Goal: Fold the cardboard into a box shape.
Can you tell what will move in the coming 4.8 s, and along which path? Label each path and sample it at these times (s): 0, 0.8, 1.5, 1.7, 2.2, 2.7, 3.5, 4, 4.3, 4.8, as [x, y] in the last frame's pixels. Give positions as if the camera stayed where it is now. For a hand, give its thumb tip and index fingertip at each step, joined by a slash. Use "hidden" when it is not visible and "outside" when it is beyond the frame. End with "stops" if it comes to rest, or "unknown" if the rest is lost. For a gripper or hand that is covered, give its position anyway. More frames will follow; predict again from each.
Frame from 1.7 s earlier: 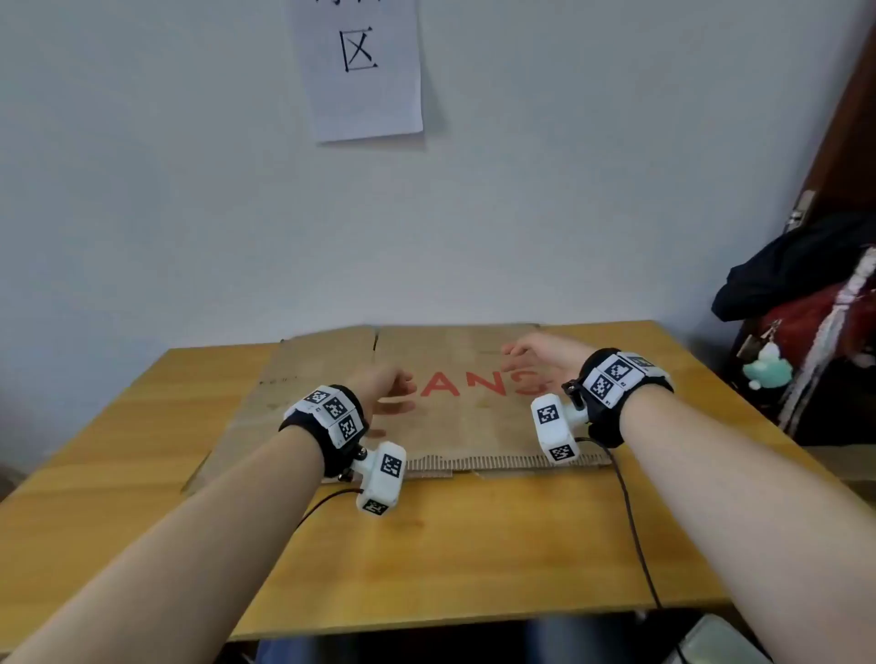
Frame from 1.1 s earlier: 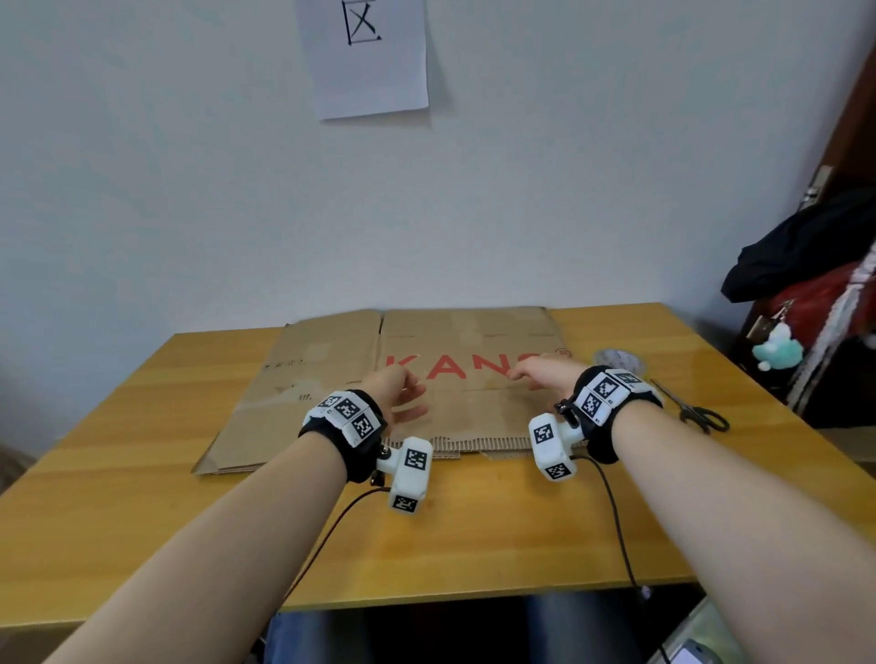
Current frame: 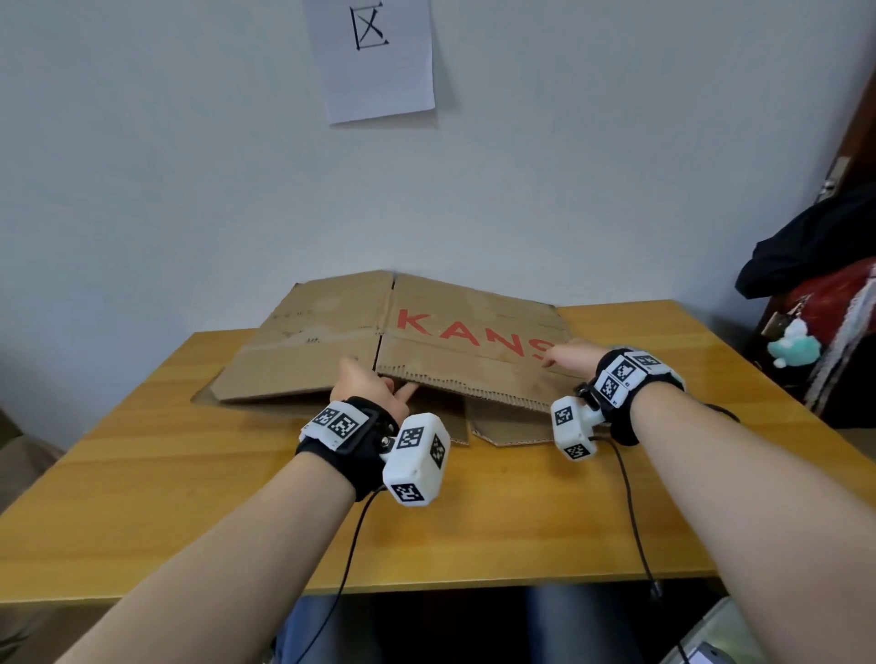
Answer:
brown cardboard box: [404, 353] [424, 300] [453, 291] [450, 291] [459, 295] [489, 295] [471, 251] [483, 223] [479, 221] [481, 227]
left hand: [366, 363]/[376, 372] [448, 178]/[454, 189] [543, 189]/[562, 203] [525, 188]/[566, 227] [345, 107]/[327, 87] [417, 335]/[388, 289] [373, 264]/[355, 190] [368, 145]/[362, 65] [374, 146]/[394, 121] [403, 211]/[416, 199]
right hand: [547, 364]/[559, 358] [515, 294]/[509, 321] [563, 124]/[549, 141] [536, 160]/[536, 132] [564, 147]/[565, 130] [573, 305]/[588, 293] [603, 234]/[603, 224] [633, 107]/[629, 51] [634, 106]/[602, 68] [569, 137]/[615, 132]

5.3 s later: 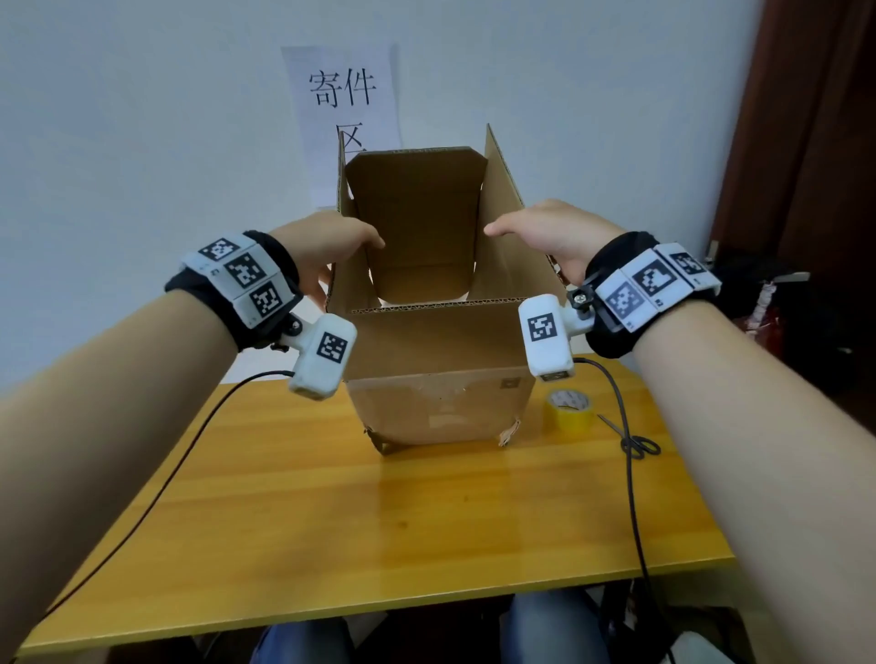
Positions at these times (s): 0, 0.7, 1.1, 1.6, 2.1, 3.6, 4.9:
brown cardboard box: [435, 298] [432, 341] [422, 328] [445, 313] [445, 316] [411, 328] [439, 298]
left hand: [383, 243]/[367, 247] [386, 251]/[372, 232] [383, 245]/[363, 240] [413, 249]/[386, 221] [406, 260]/[385, 224] [287, 228]/[284, 237] [337, 253]/[343, 278]
right hand: [490, 226]/[518, 218] [481, 235]/[494, 219] [463, 255]/[486, 221] [504, 228]/[504, 198] [433, 261]/[425, 248] [393, 313]/[395, 318] [542, 262]/[538, 271]

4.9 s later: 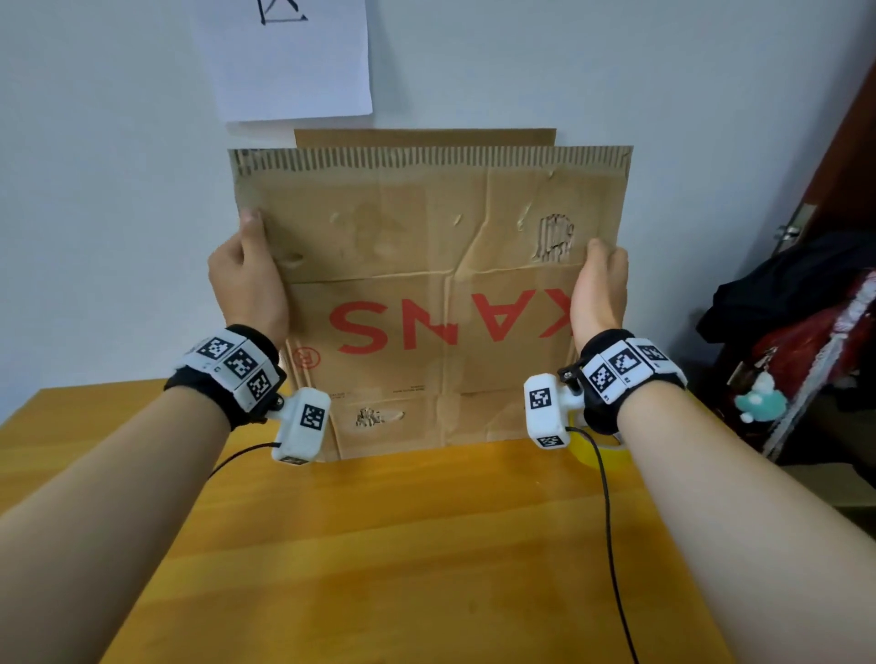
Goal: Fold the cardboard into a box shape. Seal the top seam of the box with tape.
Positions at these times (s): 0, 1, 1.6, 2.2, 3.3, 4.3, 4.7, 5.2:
brown cardboard box: [435, 298] [430, 320] [415, 314] [342, 320] [347, 329] stops
yellow tape roll: [600, 448] [600, 448] [600, 448] [600, 448] [600, 448] [600, 448] [570, 431] [548, 206]
left hand: [253, 216]/[265, 269] [283, 242]/[231, 231] [346, 161]/[328, 133] [285, 180]/[267, 127] [361, 211]/[345, 213] [410, 243]/[359, 232] [409, 241]/[344, 226] [396, 233]/[358, 237]
right hand: [603, 242]/[588, 252] [579, 252]/[591, 233] [538, 238]/[540, 235] [452, 240]/[452, 242] [444, 236]/[443, 238] [556, 419]/[560, 413] [544, 416]/[548, 420] [519, 215]/[495, 237]

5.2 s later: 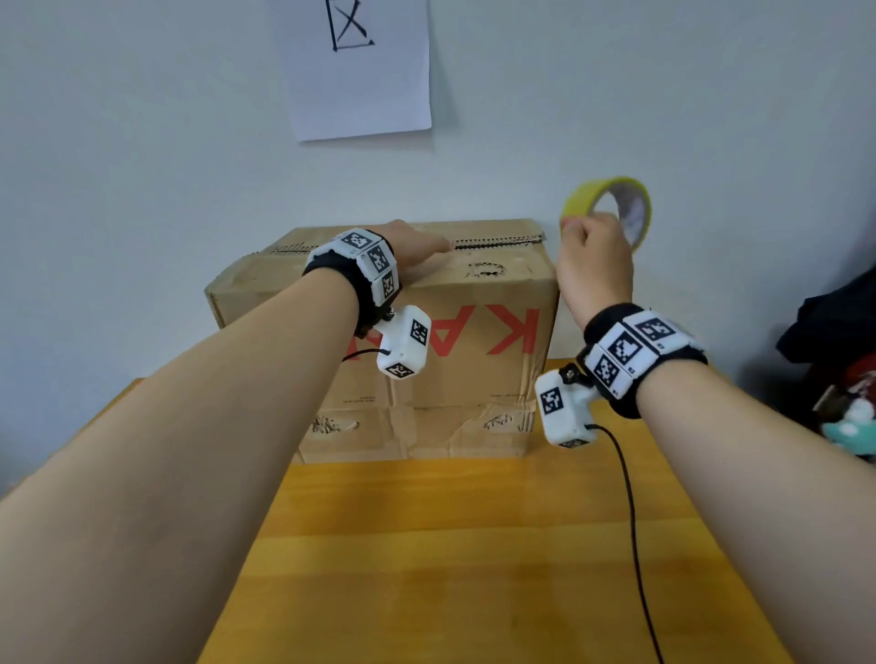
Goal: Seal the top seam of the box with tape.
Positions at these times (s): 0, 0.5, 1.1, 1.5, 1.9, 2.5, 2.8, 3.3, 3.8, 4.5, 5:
yellow tape roll: [608, 215] [425, 210] [419, 210] [419, 203] [407, 212] [400, 194] [402, 199] [405, 212] [403, 217] [404, 217] [410, 224]
left hand: [450, 243]/[414, 247] [388, 226]/[387, 239] [417, 208]/[415, 215] [394, 172]/[384, 174] [409, 192]/[394, 191] [373, 169]/[388, 197] [388, 178]/[398, 197] [426, 224]/[383, 183] [429, 231]/[385, 192] stops
right hand: [576, 225]/[550, 246] [431, 199]/[425, 195] [422, 196]/[422, 209] [434, 189]/[428, 201] [414, 193]/[433, 185] [434, 186]/[437, 184] [430, 195]/[441, 188] [425, 206]/[440, 184] [421, 215]/[447, 194] [424, 217]/[450, 196] [434, 219]/[449, 194]

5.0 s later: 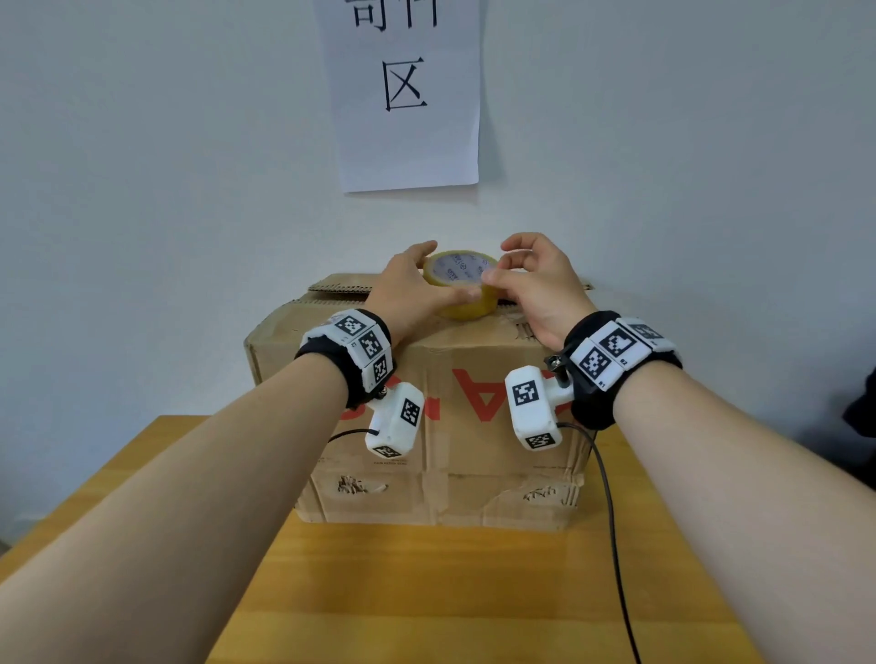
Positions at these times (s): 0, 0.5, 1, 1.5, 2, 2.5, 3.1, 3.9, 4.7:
yellow tape roll: [461, 282] [472, 278] [468, 270] [466, 261] [470, 263] stops
left hand: [477, 290]/[431, 244] [439, 253]/[437, 257] [441, 245]/[450, 222] [468, 244]/[457, 211] [473, 260]/[466, 220] stops
right hand: [483, 275]/[499, 250] [502, 272]/[503, 234] [498, 233]/[492, 252] [468, 261]/[470, 272] [475, 277]/[477, 283] [481, 279]/[492, 282] [479, 275]/[482, 281] [476, 278]/[484, 282] [487, 266]/[482, 278]

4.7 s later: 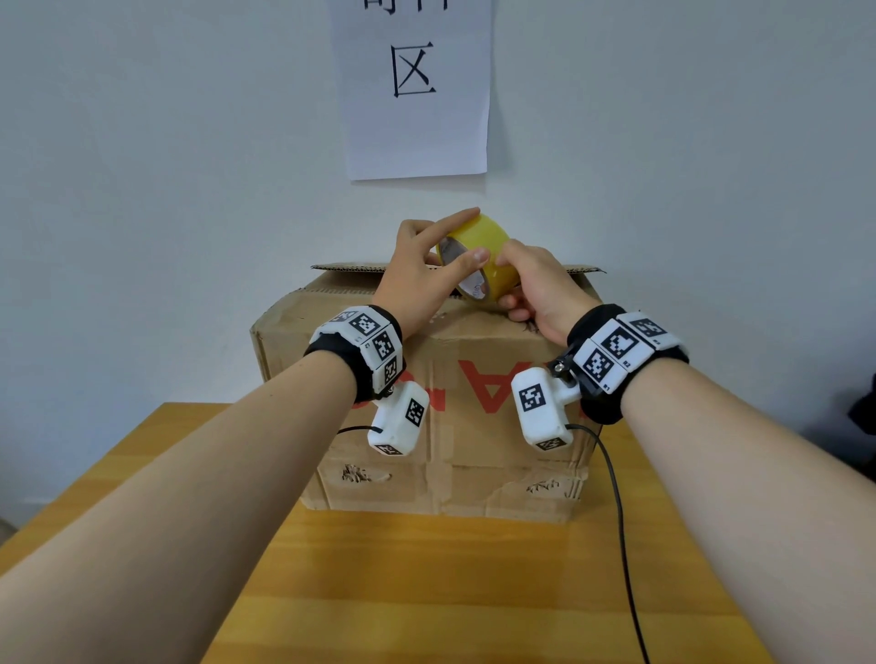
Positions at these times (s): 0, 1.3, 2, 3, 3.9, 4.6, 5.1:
left hand: [486, 246]/[479, 208] [483, 246]/[476, 209] [483, 243]/[477, 207] [480, 243]/[473, 208] [464, 229]/[462, 202] [471, 236]/[467, 204] [479, 246]/[478, 213]
right hand: [496, 256]/[491, 268] [508, 279]/[505, 271] [504, 263]/[498, 269] [509, 246]/[492, 269] [501, 241]/[486, 252] [492, 252]/[485, 261] [507, 272]/[495, 268]

